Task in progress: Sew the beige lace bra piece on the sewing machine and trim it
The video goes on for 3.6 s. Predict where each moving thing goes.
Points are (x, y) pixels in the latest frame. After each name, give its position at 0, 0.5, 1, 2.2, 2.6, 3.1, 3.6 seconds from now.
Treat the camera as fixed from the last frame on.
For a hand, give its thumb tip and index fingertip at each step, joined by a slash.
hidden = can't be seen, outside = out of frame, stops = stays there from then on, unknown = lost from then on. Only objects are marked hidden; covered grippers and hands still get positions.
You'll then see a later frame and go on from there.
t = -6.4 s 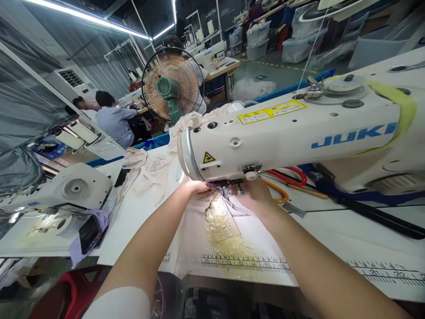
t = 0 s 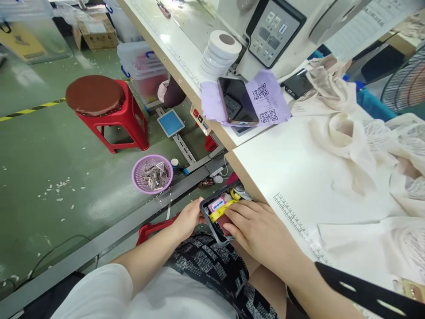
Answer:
small dark plastic drawer: (224, 214) (222, 217) (224, 214) (245, 220) stops
small pink and white packet: (216, 205) (215, 205) (231, 197) outside outside outside outside
pink packet end piece: hidden hidden hidden hidden hidden outside (196, 265)
left hand: (202, 196)/(214, 207) (200, 195)/(213, 206) (200, 193)/(206, 203) outside outside outside/(279, 316) (204, 231)/(196, 219)
right hand: (223, 221)/(222, 214) (223, 205)/(225, 207) (243, 204)/(240, 198) outside outside outside outside

